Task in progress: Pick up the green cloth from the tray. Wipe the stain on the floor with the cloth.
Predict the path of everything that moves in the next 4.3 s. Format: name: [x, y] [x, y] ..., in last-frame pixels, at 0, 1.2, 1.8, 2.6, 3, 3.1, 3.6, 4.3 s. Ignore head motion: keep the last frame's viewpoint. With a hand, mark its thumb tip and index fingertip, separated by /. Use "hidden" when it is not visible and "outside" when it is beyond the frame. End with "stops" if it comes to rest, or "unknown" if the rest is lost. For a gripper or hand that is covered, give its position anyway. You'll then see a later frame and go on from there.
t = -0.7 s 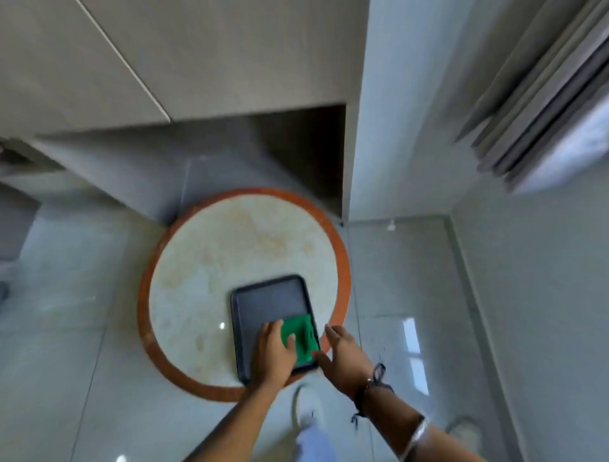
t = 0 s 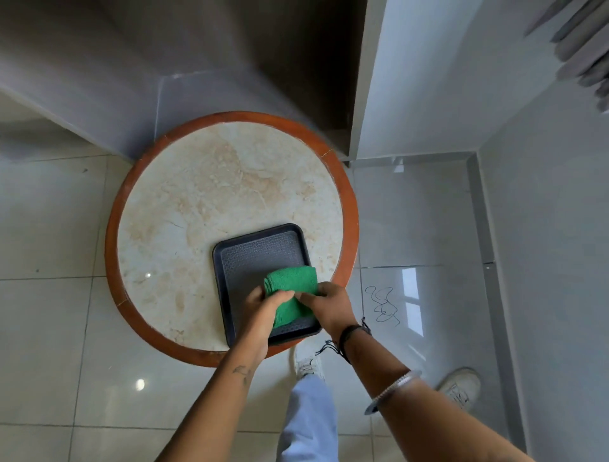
green cloth: [290, 293] [397, 317] [418, 306] [383, 310] [373, 298] [387, 288] [382, 280] [404, 322]
left hand: [294, 293]/[291, 285] [353, 325]/[350, 293] [352, 332]/[351, 294] [348, 332]/[351, 294] [350, 329]/[351, 293] [349, 329]/[351, 293] [347, 329]/[351, 294] [385, 324]/[371, 317]
right hand: [299, 295]/[308, 293] [382, 339]/[392, 319] [389, 316]/[408, 307] [377, 330]/[382, 310] [373, 314]/[375, 294] [378, 302]/[384, 285] [370, 307]/[372, 287] [407, 323]/[408, 320]

